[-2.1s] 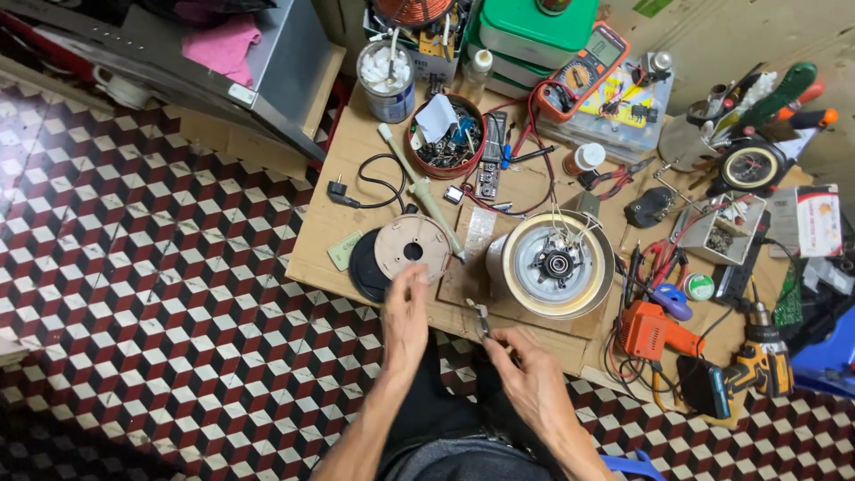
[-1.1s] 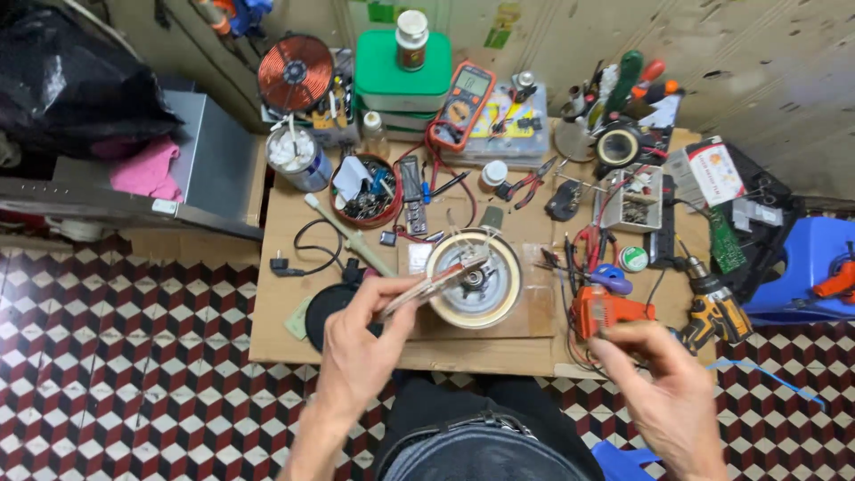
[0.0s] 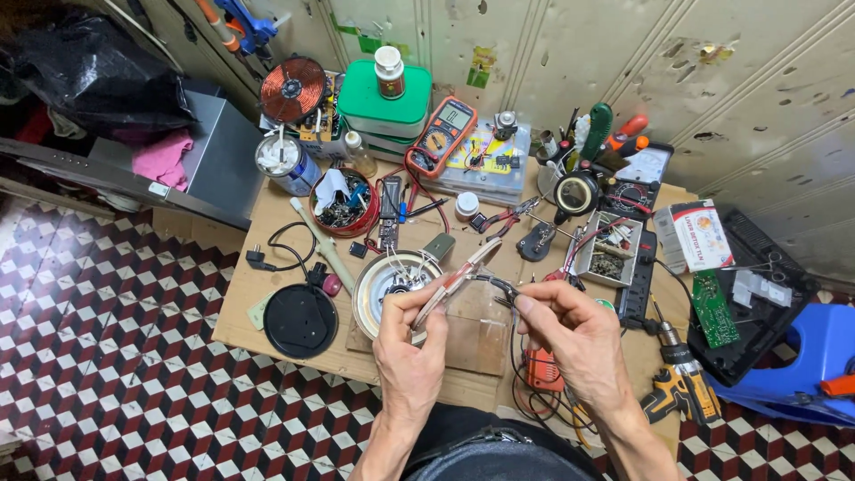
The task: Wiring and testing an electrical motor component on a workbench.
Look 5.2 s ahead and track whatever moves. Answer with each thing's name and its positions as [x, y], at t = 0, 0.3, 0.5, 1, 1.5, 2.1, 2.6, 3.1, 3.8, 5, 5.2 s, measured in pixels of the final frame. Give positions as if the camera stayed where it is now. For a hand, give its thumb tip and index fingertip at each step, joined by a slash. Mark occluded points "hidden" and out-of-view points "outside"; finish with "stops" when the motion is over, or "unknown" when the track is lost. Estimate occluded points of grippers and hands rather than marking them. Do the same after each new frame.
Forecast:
round beige plastic cover with center hole: [456, 283] [454, 284] [455, 288] [478, 329] [489, 345] [497, 333] [510, 330] [502, 334] [516, 364] [510, 401] [512, 405]
small component with blue and black wires: [505, 287] [504, 288] [502, 294] [527, 305] [527, 315] [531, 334] [529, 334] [511, 328] [504, 326] [510, 339] [511, 344]
small clear plastic piece: [481, 277] [481, 283] [481, 287] [495, 301] [510, 317] [517, 343] [514, 344] [493, 337] [488, 335] [496, 331] [497, 335]
left hand: [440, 309]/[434, 293] [440, 311]/[438, 293] [437, 311]/[438, 294] [451, 309]/[457, 287] [474, 327]/[490, 307] [501, 351]/[498, 331] [497, 350]/[493, 333] [479, 349]/[475, 333] [477, 338]/[481, 324] [485, 346]/[488, 337] [490, 351]/[492, 342]
right hand: [526, 306]/[517, 298] [525, 303]/[518, 300] [521, 308]/[516, 303] [546, 317]/[541, 301] [544, 327]/[545, 308] [550, 344]/[552, 329] [545, 342]/[545, 316] [537, 341]/[553, 318] [540, 343]/[528, 334] [525, 349]/[521, 336] [525, 350]/[526, 338]

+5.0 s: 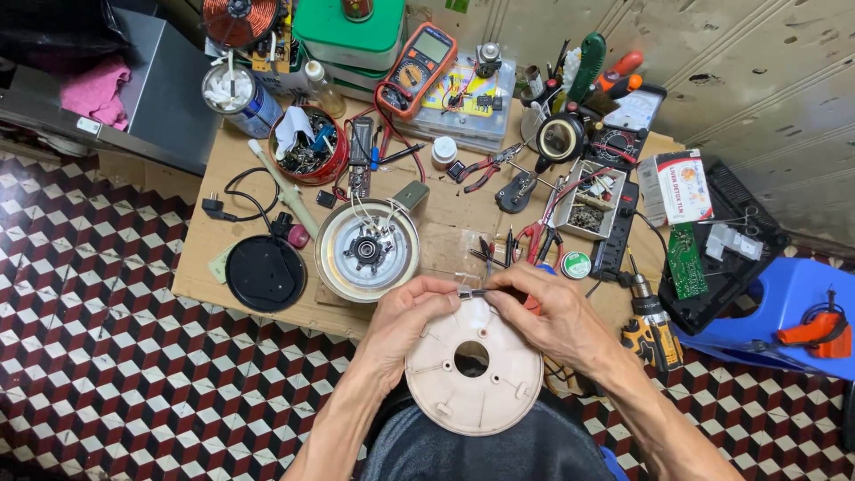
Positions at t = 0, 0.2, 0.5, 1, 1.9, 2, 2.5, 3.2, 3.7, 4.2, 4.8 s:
round beige plastic cover with center hole: [472, 361] [473, 365] [475, 370] [474, 362] [461, 291] [454, 286] stops
small component with blue and black wires: [478, 293] [480, 297] [481, 301] [484, 297] [550, 272] [549, 271] [549, 279] [542, 269] [517, 261] stops
left hand: [453, 300]/[457, 290] [458, 305]/[461, 295] [459, 309]/[463, 299] [465, 305]/[468, 295] [444, 295]/[424, 276] [472, 288]/[478, 276] [537, 279]/[545, 258] [529, 270]/[531, 260] [508, 265]/[511, 252] [504, 263]/[510, 253] [499, 266]/[515, 267]
right hand: [493, 303]/[490, 289] [493, 304]/[495, 291] [494, 310]/[501, 300] [498, 309]/[497, 296] [564, 277]/[553, 275] [561, 281]/[550, 283] [565, 292]/[551, 285] [551, 287]/[546, 277] [532, 279]/[529, 270] [528, 276]/[528, 265] [516, 283]/[524, 277]

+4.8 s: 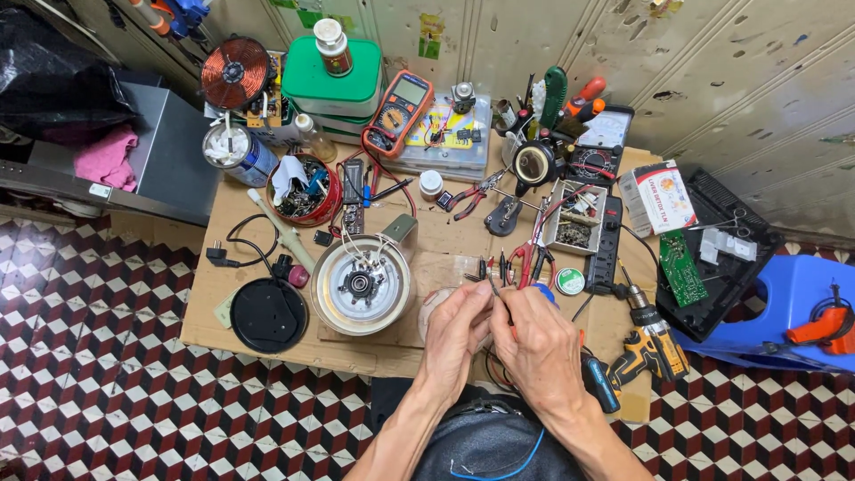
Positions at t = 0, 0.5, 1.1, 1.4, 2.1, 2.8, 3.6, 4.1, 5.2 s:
small component with blue and black wires: [493, 287] [489, 288] [487, 289] [489, 290] [492, 290] [500, 284] [508, 293] [507, 296] [506, 305]
left hand: [480, 291]/[497, 290] [483, 294]/[483, 283] [479, 295]/[477, 274] [481, 299]/[478, 280] [480, 297]/[478, 287] [487, 292]/[489, 280] [496, 294]/[498, 284] [499, 295]/[500, 287] [498, 310]/[495, 316]
right hand: [496, 306]/[503, 300] [495, 305]/[504, 298] [500, 307]/[506, 294] [500, 306]/[507, 299] [510, 302]/[499, 303] [510, 301]/[509, 285] [522, 305]/[519, 291] stops

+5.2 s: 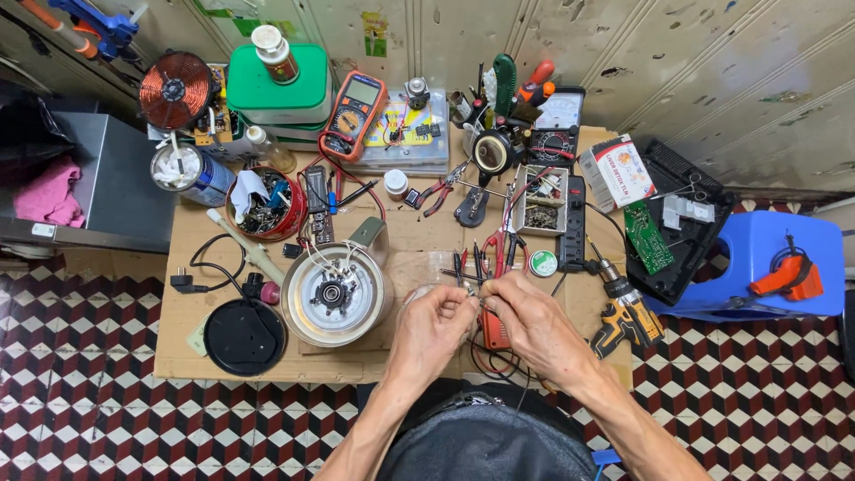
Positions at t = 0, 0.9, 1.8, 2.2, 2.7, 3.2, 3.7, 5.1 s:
left hand: [473, 302]/[471, 308] [466, 304]/[475, 287] [479, 300]/[480, 284] [475, 298]/[478, 280] [480, 299]/[479, 282] [478, 298]/[480, 275] [481, 302]/[483, 278] [475, 308]/[480, 292]
right hand: [493, 299]/[488, 287] [495, 308]/[494, 295] [494, 302]/[497, 285] [493, 300]/[491, 287] [492, 297]/[490, 287] [496, 297]/[489, 302] [489, 302]/[488, 306] [495, 304]/[491, 300]

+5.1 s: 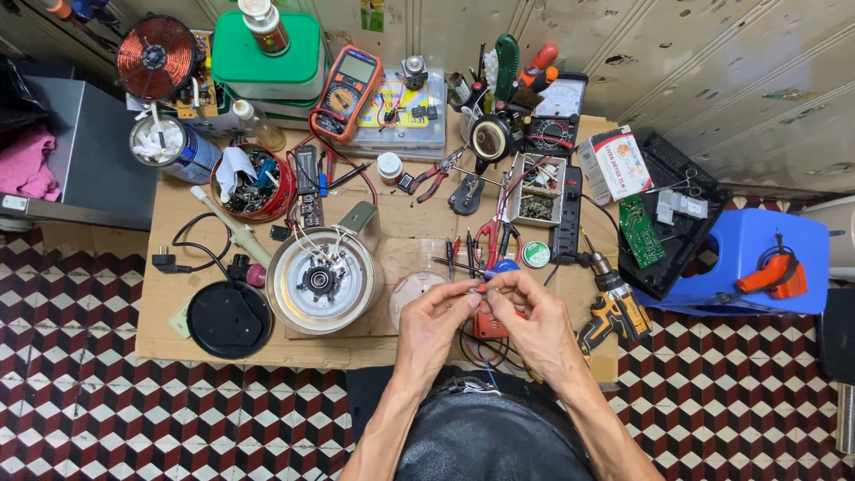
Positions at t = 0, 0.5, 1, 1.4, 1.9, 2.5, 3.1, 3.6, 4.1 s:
small component with blue and black wires: [480, 290] [477, 296] [477, 297] [478, 296] [487, 304] [511, 286] [473, 281] [435, 263] [411, 256]
small clear plastic piece: hidden hidden hidden hidden hidden [446, 288] [360, 262] [258, 222] [259, 218]
left hand: [471, 300]/[476, 284] [475, 311]/[462, 284] [481, 316]/[485, 302] [480, 308]/[478, 299] [480, 313]/[476, 296] [435, 303]/[445, 293] [363, 280]/[357, 268] [246, 230]/[252, 214] [252, 228]/[251, 209]
right hand: [491, 297]/[487, 292] [490, 305]/[487, 296] [494, 314]/[496, 305] [495, 311]/[487, 292] [502, 313]/[501, 308] [529, 295]/[520, 290] [485, 296]/[477, 288] [443, 280]/[440, 272] [419, 272]/[420, 265]

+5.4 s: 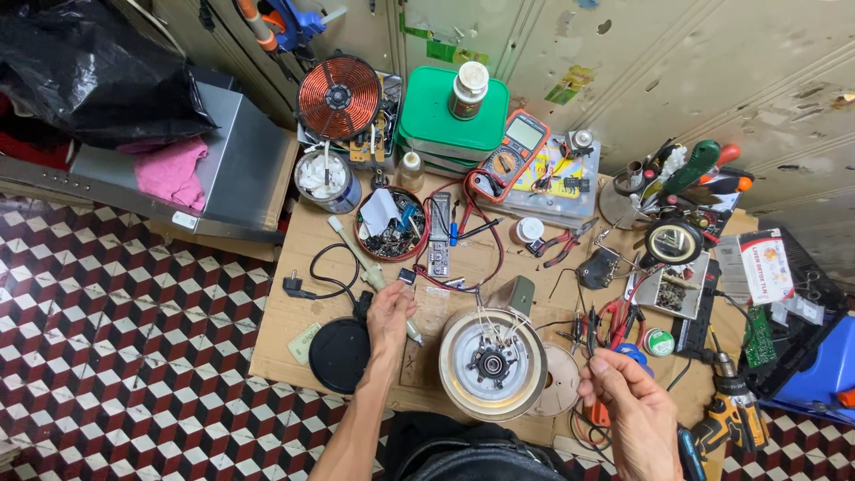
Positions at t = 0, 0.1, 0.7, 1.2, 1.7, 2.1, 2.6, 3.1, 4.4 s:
small component with blue and black wires: [590, 341] [591, 340] [588, 337] [594, 337] [595, 336] [593, 344] [611, 349] [648, 353] hidden
small clear plastic piece: hidden hidden hidden hidden hidden [309, 300] [347, 320] [371, 308] hidden
left hand: [407, 296]/[403, 285] [406, 298]/[405, 285] [407, 298]/[406, 291] [400, 297]/[401, 290] [408, 297]/[403, 292] [313, 308]/[307, 307] [363, 322]/[353, 320] [381, 316]/[368, 314] unknown
right hand: [603, 365]/[596, 356] [603, 364]/[595, 354] [602, 361]/[593, 351] [606, 361]/[598, 352] [604, 361]/[596, 351] [606, 370]/[593, 361] [631, 373]/[614, 362] [666, 380]/[649, 366] unknown

